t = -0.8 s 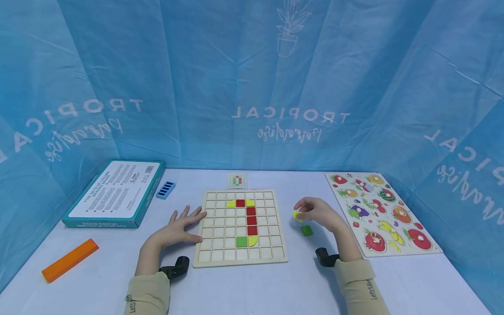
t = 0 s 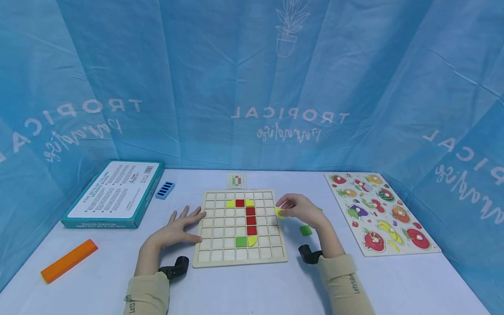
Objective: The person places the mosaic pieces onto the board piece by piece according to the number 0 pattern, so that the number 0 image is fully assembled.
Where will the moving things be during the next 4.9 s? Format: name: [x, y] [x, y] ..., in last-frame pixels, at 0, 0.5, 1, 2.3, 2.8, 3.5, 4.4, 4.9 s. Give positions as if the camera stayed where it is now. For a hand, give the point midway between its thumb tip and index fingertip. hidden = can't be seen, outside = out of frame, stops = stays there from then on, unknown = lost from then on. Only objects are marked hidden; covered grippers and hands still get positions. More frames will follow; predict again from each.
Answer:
yellow quarter-circle mosaic piece: [280, 213] [269, 215] [252, 217] [229, 241] stops
right hand: [272, 210] [260, 212] [246, 214] [224, 238] [224, 238] [230, 223] [255, 208] [267, 203]

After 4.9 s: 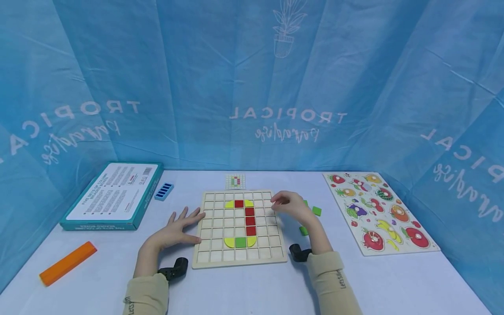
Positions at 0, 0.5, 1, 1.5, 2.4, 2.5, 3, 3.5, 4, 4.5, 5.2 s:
green square mosaic piece: [306, 203] [306, 203] [306, 203] [301, 208] [293, 206] [291, 205] [283, 203] [278, 205] [269, 206] [251, 207] [231, 210]
right hand: [266, 204] [280, 199] [289, 199] [292, 206] [287, 205] [286, 203] [278, 201] [271, 201] [261, 202] [245, 203] [228, 206]

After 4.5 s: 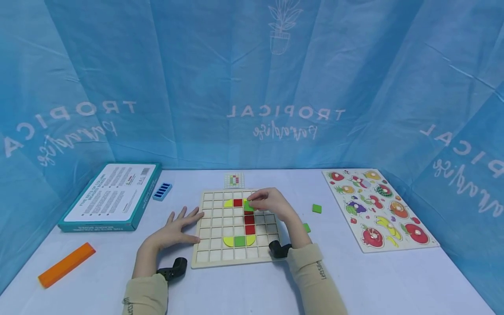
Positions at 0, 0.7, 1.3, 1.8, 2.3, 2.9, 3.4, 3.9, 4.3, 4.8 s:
green square mosaic piece: [249, 206] [230, 209] stops
right hand: [243, 202] [226, 205] [225, 208] [227, 208] [234, 203] [249, 198] [263, 196] [274, 196] [286, 198] [301, 199]

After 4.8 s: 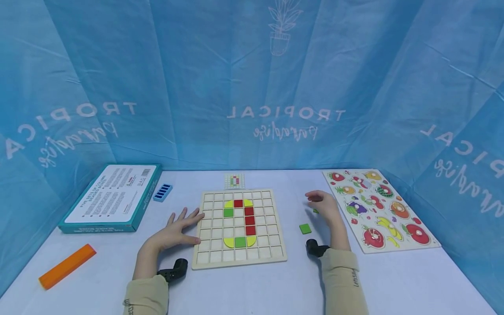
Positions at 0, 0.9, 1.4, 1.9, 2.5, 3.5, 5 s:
green square mosaic piece: [316, 211] [313, 209] [307, 201] [301, 194] [289, 194] [264, 202] [229, 219]
right hand: [301, 199] [304, 207] [303, 200] [297, 192] [283, 190] [258, 197] [226, 215]

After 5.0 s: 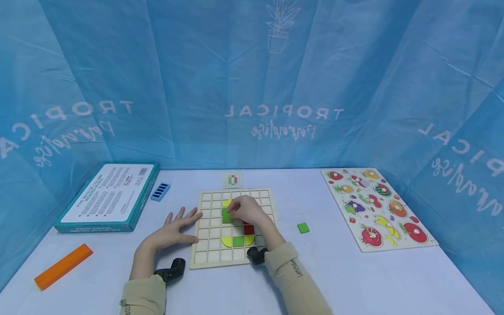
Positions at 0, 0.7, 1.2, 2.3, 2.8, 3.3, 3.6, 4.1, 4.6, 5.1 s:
green square mosaic piece: [303, 227] [303, 227] [303, 227] [303, 227] [303, 227] [303, 228] [301, 226] [301, 222] [298, 216] [290, 208]
right hand: [224, 214] [225, 216] [235, 208] [274, 202] [293, 208] [296, 222] [296, 224] [294, 222] [291, 213] [285, 205]

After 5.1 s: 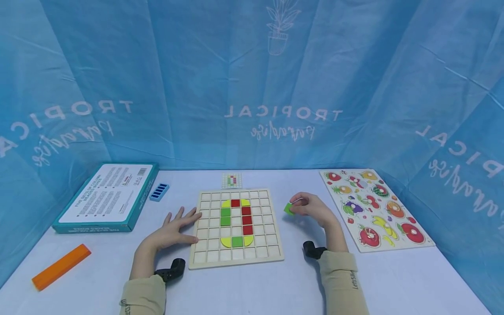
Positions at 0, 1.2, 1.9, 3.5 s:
green square mosaic piece: [289, 208] [263, 208] [244, 211] hidden
right hand: [284, 205] [257, 203] [238, 208] unknown

